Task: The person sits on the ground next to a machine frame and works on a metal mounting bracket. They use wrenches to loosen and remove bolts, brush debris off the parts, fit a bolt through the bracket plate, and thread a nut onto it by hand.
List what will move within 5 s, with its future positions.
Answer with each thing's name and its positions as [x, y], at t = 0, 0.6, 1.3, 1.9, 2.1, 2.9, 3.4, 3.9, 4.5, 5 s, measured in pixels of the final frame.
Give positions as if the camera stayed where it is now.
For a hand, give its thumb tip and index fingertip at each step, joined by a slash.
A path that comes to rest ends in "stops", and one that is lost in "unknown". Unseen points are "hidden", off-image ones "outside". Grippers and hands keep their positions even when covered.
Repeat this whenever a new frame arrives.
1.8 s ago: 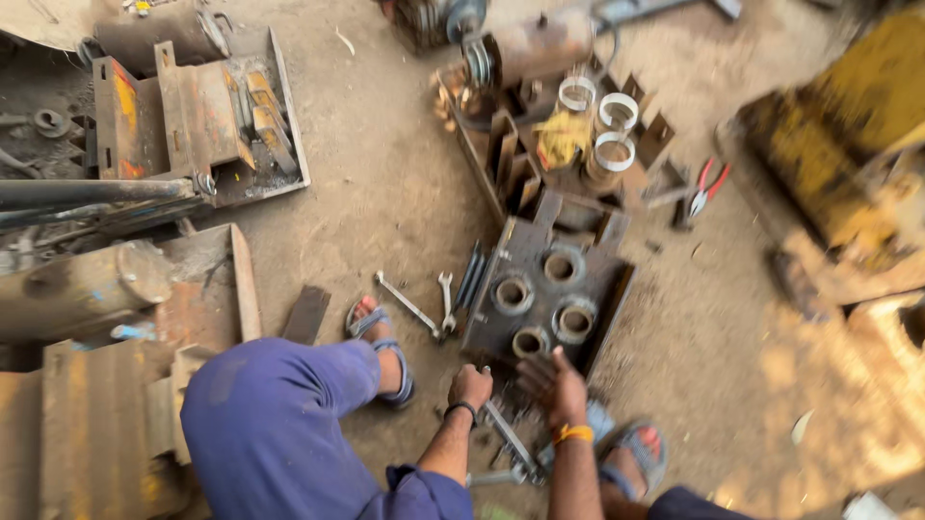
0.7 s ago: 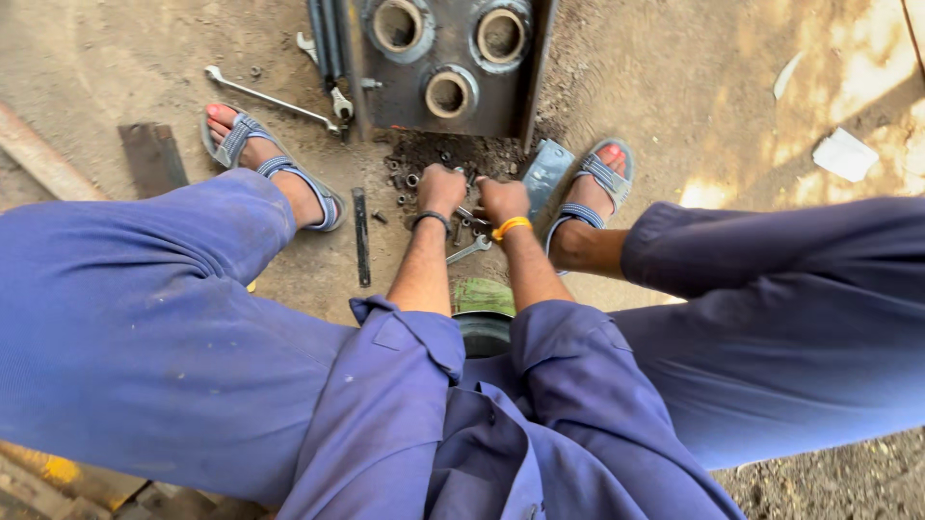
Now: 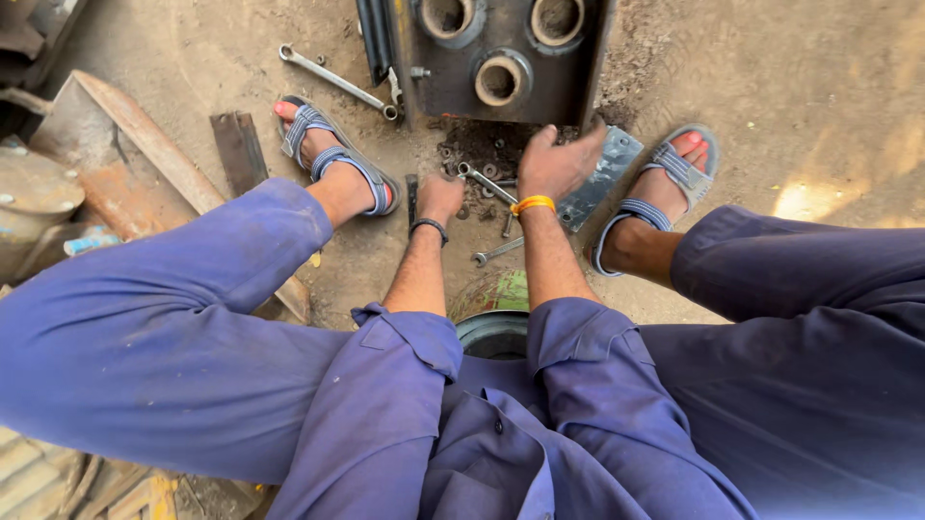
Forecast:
black metal mounting bracket: [600, 173] [600, 173] [603, 144] [620, 145] [641, 122] [655, 26] [674, 47] [690, 64] [662, 21] [668, 25]
long silver ring wrench: [490, 185] [505, 200] [524, 221] stops
silver hex bolt: hidden hidden hidden hidden hidden hidden hidden hidden [537, 17] [581, 37]
left hand: [476, 164]/[466, 169] [460, 169]/[454, 164] [509, 176]/[506, 163] [476, 160]/[471, 191] [484, 170]/[473, 199] [485, 172]/[475, 196] [506, 197]/[496, 186] [487, 191]/[486, 185] [542, 38]/[542, 11] outside
right hand: [551, 119]/[615, 117] [552, 159]/[636, 124] [574, 158]/[646, 132] [574, 153]/[619, 157] [617, 119]/[668, 126] outside outside [700, 10]/[653, 70] [608, 99]/[649, 78] [622, 112]/[658, 86]

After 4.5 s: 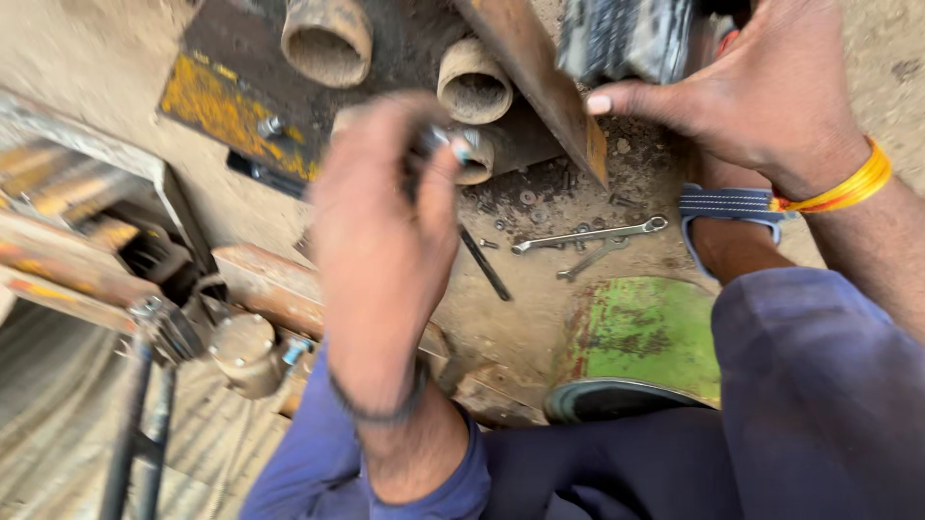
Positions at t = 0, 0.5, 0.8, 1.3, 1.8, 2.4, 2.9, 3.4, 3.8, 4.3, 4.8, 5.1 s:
black metal mounting bracket: [629, 38] [635, 49] [674, 98] [829, 115] [887, 122] [833, 112] [559, 31] [584, 52] [647, 4] outside [671, 20] [676, 26]
silver hex bolt: [439, 139] [503, 151] [549, 160] [641, 177] [589, 166] [595, 157] [526, 157] [550, 75] outside outside outside outside
left hand: [462, 154]/[439, 129] [541, 39]/outside [556, 4]/outside [719, 102]/[705, 129] [651, 115]/[639, 186] [660, 109]/[645, 169] [583, 86]/[587, 134] [489, 14]/outside outside outside outside outside
right hand: [620, 109]/[691, 11] [650, 120]/[706, 39] [673, 84]/[696, 75] [807, 92]/[741, 63] [841, 71]/[754, 44] [829, 56]/[745, 42] [572, 70]/[618, 47] [591, 85]/outside [627, 63]/outside [681, 78]/outside [689, 98]/outside [684, 108]/outside

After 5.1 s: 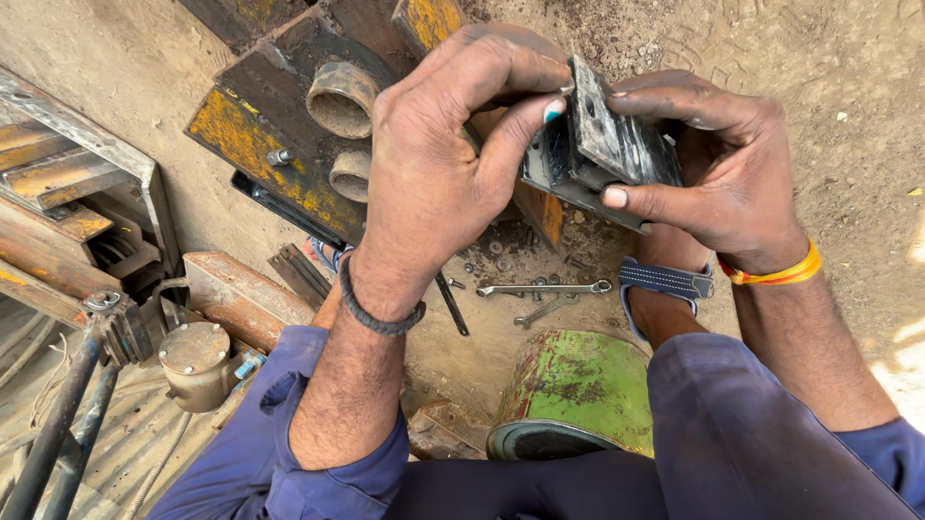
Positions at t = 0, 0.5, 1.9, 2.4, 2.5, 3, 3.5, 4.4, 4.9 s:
black metal mounting bracket: [604, 144] [603, 171] [630, 217] [641, 231] [647, 247] [647, 254] [640, 254] [630, 211] [627, 209]
silver hex bolt: [567, 90] hidden [590, 225] [607, 231] [620, 224] [623, 252] [606, 271] [523, 99] [517, 100]
left hand: [554, 97]/[547, 85] [565, 129]/[558, 105] [668, 366]/[640, 234] [660, 327]/[642, 234] [673, 330]/[633, 238] [612, 336]/[536, 283] [550, 291]/[559, 295] [486, 67]/[479, 128] [478, 70]/[473, 138]
right hand: [608, 203]/[617, 108] [628, 229]/[629, 141] [678, 264]/[645, 194] [697, 269]/[652, 199] [708, 274]/[661, 202] [713, 281]/[684, 213] [707, 284]/[682, 219] [641, 109]/[593, 175] [644, 101]/[584, 166]

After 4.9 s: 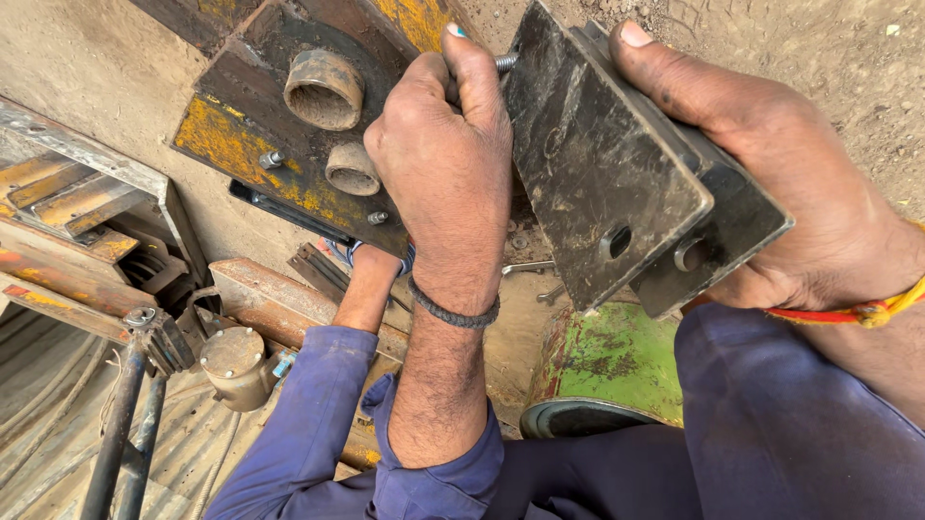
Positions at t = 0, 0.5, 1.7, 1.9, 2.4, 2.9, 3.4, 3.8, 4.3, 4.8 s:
black metal mounting bracket: [633, 170] [652, 141] [658, 239] [636, 214] [601, 185] [580, 164] [588, 139] [588, 148] [575, 100] [568, 94]
silver hex bolt: [503, 64] [539, 182] [569, 286] [544, 255] [514, 212] [500, 158] [503, 132] [506, 111] [494, 48] [481, 54]
left hand: [455, 36]/[461, 113] [478, 142]/[503, 174] [502, 288]/[515, 290] [479, 262]/[496, 264] [466, 209]/[485, 213] [587, 234]/[572, 185] [578, 198]/[571, 162] [401, 118]/[386, 93] [408, 16]/[379, 26] [415, 18]/[389, 26]
right hand: [641, 42]/[580, 127] [625, 238]/[598, 54] [640, 290]/[640, 168] [621, 283]/[651, 118] [608, 280]/[615, 49] [594, 236]/[605, 24] [583, 213]/[611, 4] [585, 197]/[619, 5] [570, 113]/[585, 31] [566, 122]/[580, 41]

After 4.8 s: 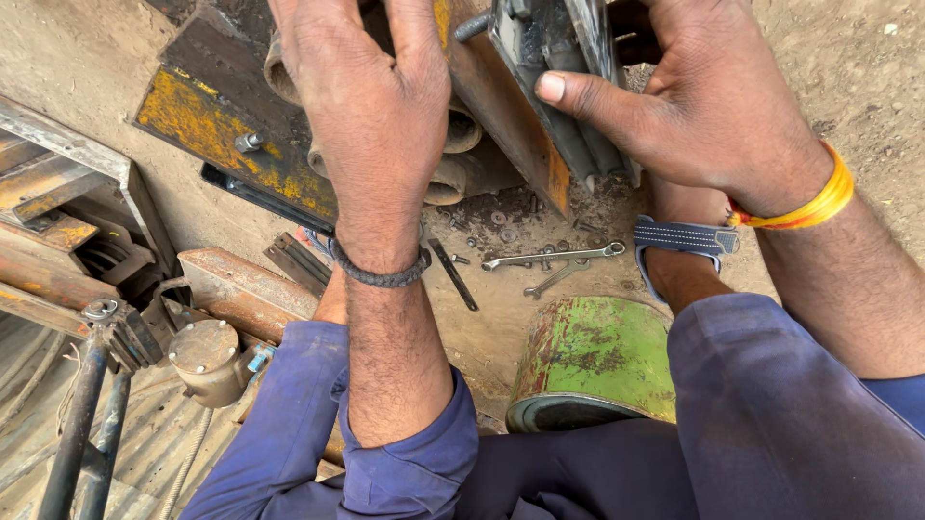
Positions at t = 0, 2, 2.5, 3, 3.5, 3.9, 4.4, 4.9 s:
black metal mounting bracket: [564, 72] hidden [506, 40] hidden hidden hidden hidden hidden
long silver ring wrench: [552, 256] [552, 256] [552, 256] [552, 256] [552, 256] [572, 282] [581, 282] [585, 280]
left hand: outside [488, 25]/outside [492, 74]/[415, 49] [520, 221]/[513, 219] [562, 270]/[536, 250] [549, 269]/[540, 258] [570, 264]/[558, 253] [578, 254]/[559, 250]

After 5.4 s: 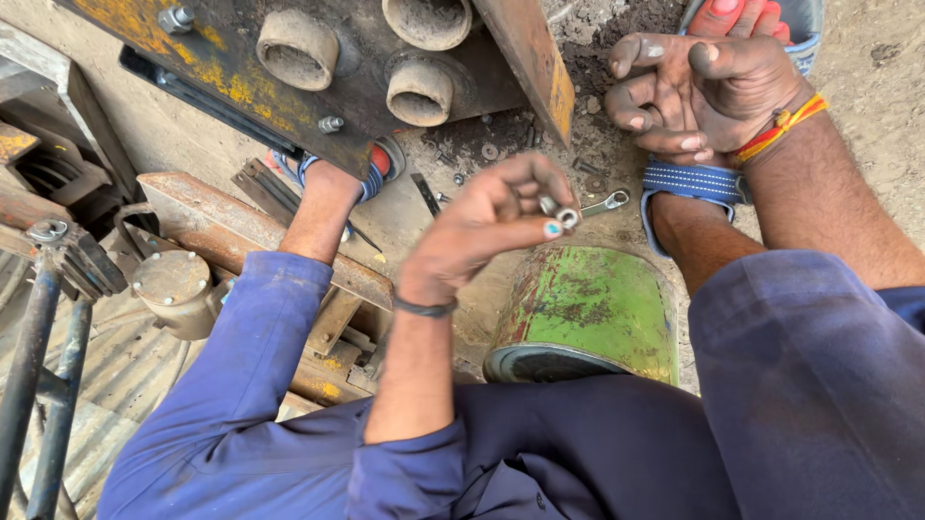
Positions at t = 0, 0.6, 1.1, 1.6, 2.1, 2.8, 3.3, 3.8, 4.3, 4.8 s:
small silver hex nuts: [562, 215] [413, 0] hidden hidden hidden hidden hidden hidden hidden hidden
left hand: [564, 230]/[566, 207] [390, 18]/[387, 6] outside outside outside outside outside outside outside outside/[353, 28]

